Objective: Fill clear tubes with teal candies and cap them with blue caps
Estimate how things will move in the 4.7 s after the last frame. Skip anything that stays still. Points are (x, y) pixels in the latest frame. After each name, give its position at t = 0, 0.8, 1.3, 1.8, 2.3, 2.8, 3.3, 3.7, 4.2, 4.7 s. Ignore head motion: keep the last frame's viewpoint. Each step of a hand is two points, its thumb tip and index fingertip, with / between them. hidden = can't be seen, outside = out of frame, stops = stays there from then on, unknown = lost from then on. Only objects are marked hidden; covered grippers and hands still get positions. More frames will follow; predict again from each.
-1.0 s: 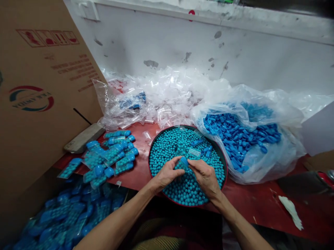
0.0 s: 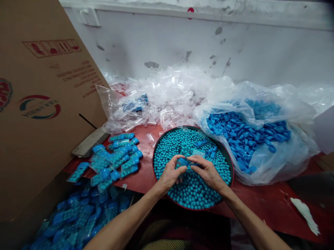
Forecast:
clear tube of teal candies: (181, 167) (187, 171) (184, 175) (136, 149) (147, 145) stops
blue cap: (183, 162) (187, 162) (183, 163) (140, 153) (145, 142) stops
clear plastic tube: (199, 153) (199, 153) (199, 153) (200, 153) (206, 173) (199, 174) (188, 166) (187, 167) (187, 167) (187, 163)
blue cap: hidden hidden hidden hidden (203, 142) (203, 142) (200, 144) (203, 149) (205, 158) (194, 156)
left hand: (186, 167)/(185, 159) (193, 166)/(192, 158) (190, 164)/(190, 161) (140, 146)/(136, 138) (192, 184)/(197, 175) (198, 176)/(201, 171) (191, 165)/(189, 163) (190, 165)/(189, 164) (190, 167)/(188, 165) (190, 164)/(189, 161)
right hand: (192, 167)/(187, 160) (185, 180)/(188, 154) (182, 184)/(187, 157) (200, 156)/(198, 149) (205, 175)/(202, 171) (198, 174)/(198, 176) (205, 148)/(199, 144) (202, 157)/(200, 147) (205, 156)/(206, 156) (194, 162)/(195, 156)

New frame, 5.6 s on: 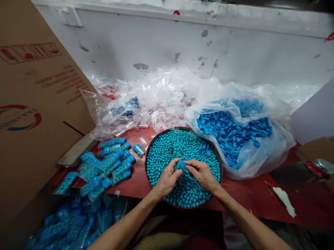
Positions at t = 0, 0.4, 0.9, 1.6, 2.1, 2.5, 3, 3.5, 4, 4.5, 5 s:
clear plastic tube: (179, 171) (178, 174) (179, 173) (180, 181) (147, 167) (141, 165) stops
blue cap: (182, 165) (181, 168) (179, 169) (177, 170) (150, 162) (142, 159) stops
left hand: (183, 170)/(182, 160) (183, 172)/(183, 165) (182, 174)/(181, 166) (183, 173)/(182, 170) (152, 165)/(152, 158) (173, 160)/(172, 153) (180, 164)/(181, 156) (179, 162)/(179, 152) (180, 163)/(180, 160) (182, 165)/(180, 162) (181, 166)/(181, 161)
right hand: (186, 167)/(181, 164) (185, 171)/(180, 172) (187, 165)/(185, 155) (176, 190)/(177, 167) (176, 179)/(176, 163) (207, 146)/(205, 146) (200, 157)/(198, 159) (193, 159)/(191, 157) (195, 161)/(194, 158) (194, 163)/(189, 161) (192, 163)/(189, 163)

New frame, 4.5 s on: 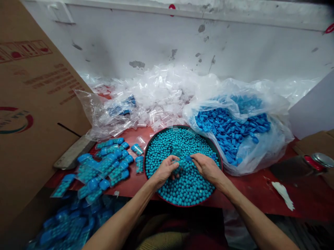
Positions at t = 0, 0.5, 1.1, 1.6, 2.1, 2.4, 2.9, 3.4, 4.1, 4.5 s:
clear tube of teal candies: (180, 164) (179, 165) (176, 170) (177, 166) (180, 175) (173, 173) (148, 156) (132, 163) stops
blue cap: (189, 159) (187, 160) (177, 165) (178, 161) (178, 164) (171, 162) (151, 151) (133, 156) stops
left hand: (181, 164)/(179, 161) (181, 164)/(180, 160) (180, 167)/(181, 162) (181, 166)/(180, 155) (183, 165)/(183, 164) (174, 163)/(174, 160) (155, 152)/(154, 147) (181, 156)/(180, 154) (183, 162)/(182, 158) (184, 164)/(183, 155)
right hand: (193, 161)/(189, 159) (192, 161)/(189, 162) (184, 169)/(179, 170) (184, 165)/(180, 156) (174, 183)/(178, 160) (169, 187)/(174, 158) (216, 160)/(213, 161) (190, 159)/(186, 153) (188, 158)/(183, 156) (188, 156)/(184, 154)

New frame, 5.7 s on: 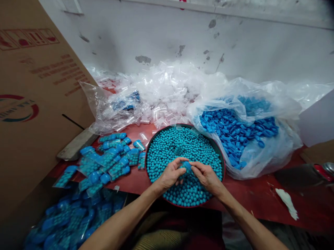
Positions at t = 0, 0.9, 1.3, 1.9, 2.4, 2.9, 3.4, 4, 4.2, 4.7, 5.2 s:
clear tube of teal candies: (184, 171) (181, 170) (185, 169) (185, 173) (181, 176) (128, 147) stops
blue cap: (186, 167) (183, 165) (188, 164) (184, 163) (180, 166) (131, 142) stops
clear tube of teal candies: hidden hidden hidden hidden hidden (177, 151) (182, 149) (180, 156) (180, 159) (178, 160) (178, 161)
handful of blue caps: hidden hidden hidden hidden hidden hidden hidden hidden (230, 136) (204, 152) (212, 151)
left hand: (188, 170)/(189, 161) (186, 167)/(185, 159) (188, 171)/(187, 163) (189, 169)/(187, 158) (185, 169)/(185, 164) (169, 151)/(169, 144) (181, 153)/(182, 149) (184, 159)/(184, 155) (184, 161)/(185, 156) stops
right hand: (192, 169)/(186, 167) (191, 174)/(187, 167) (192, 157)/(195, 150) (179, 183)/(184, 158) (175, 184)/(182, 161) (195, 139)/(192, 135) (192, 151)/(187, 148) (220, 140)/(221, 138) (224, 136)/(221, 136) (212, 146)/(206, 144) (192, 153)/(190, 150)

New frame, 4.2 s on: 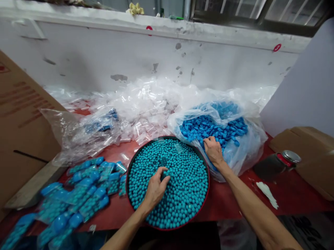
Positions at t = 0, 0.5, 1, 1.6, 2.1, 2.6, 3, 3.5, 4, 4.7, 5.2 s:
clear tube of teal candies: (164, 175) (162, 177) (162, 177) (164, 179) (165, 180) (164, 183) (163, 185) (168, 183) (171, 189) (110, 185) (106, 171)
handful of blue caps: (208, 142) (187, 162) (194, 160) (194, 160) (194, 160) (194, 160) (194, 160) (194, 160) (194, 160) (194, 160) hidden
blue cap: hidden hidden hidden (185, 160) (178, 172) (167, 176) (165, 178) (170, 178) (170, 178) (116, 177) (109, 165)
left hand: (169, 176)/(169, 171) (166, 176)/(167, 173) (166, 178)/(167, 172) (167, 178)/(168, 173) (167, 180)/(168, 175) (168, 181)/(168, 169) (167, 181)/(167, 173) (170, 184)/(170, 173) (172, 182)/(171, 175) (116, 183)/(117, 173) (165, 161)/(163, 157)
right hand: (205, 143)/(202, 142) (195, 154)/(190, 153) (177, 165)/(175, 162) (182, 164)/(181, 160) (182, 173)/(177, 172) (172, 177)/(168, 176) (170, 183)/(164, 181) (174, 173)/(175, 165) (166, 199)/(167, 173) (167, 187)/(166, 172) (194, 157)/(192, 157)

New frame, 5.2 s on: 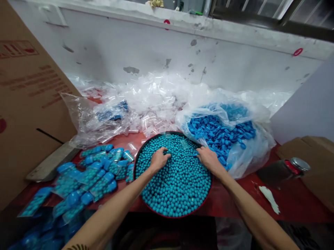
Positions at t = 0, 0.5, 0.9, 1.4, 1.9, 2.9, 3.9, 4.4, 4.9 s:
clear tube of teal candies: (166, 152) (170, 156) (166, 168) (169, 169) (167, 170) (170, 173) (170, 183) (169, 174) (174, 185)
blue cap: hidden (189, 159) (182, 160) (178, 163) (172, 168) (172, 169) (173, 177) (170, 169) (173, 175)
left hand: (170, 154)/(169, 150) (174, 156)/(173, 154) (170, 165)/(169, 162) (172, 173)/(172, 166) (170, 172)/(170, 166) (174, 174)/(173, 162) (175, 181)/(176, 174) (172, 177)/(169, 164) (177, 178)/(175, 170)
right hand: (199, 154)/(197, 153) (190, 155)/(188, 150) (185, 166)/(179, 164) (181, 163)/(176, 161) (179, 171)/(175, 170) (177, 171)/(172, 168) (179, 182)/(175, 181) (172, 178)/(170, 166) (169, 195)/(172, 169)

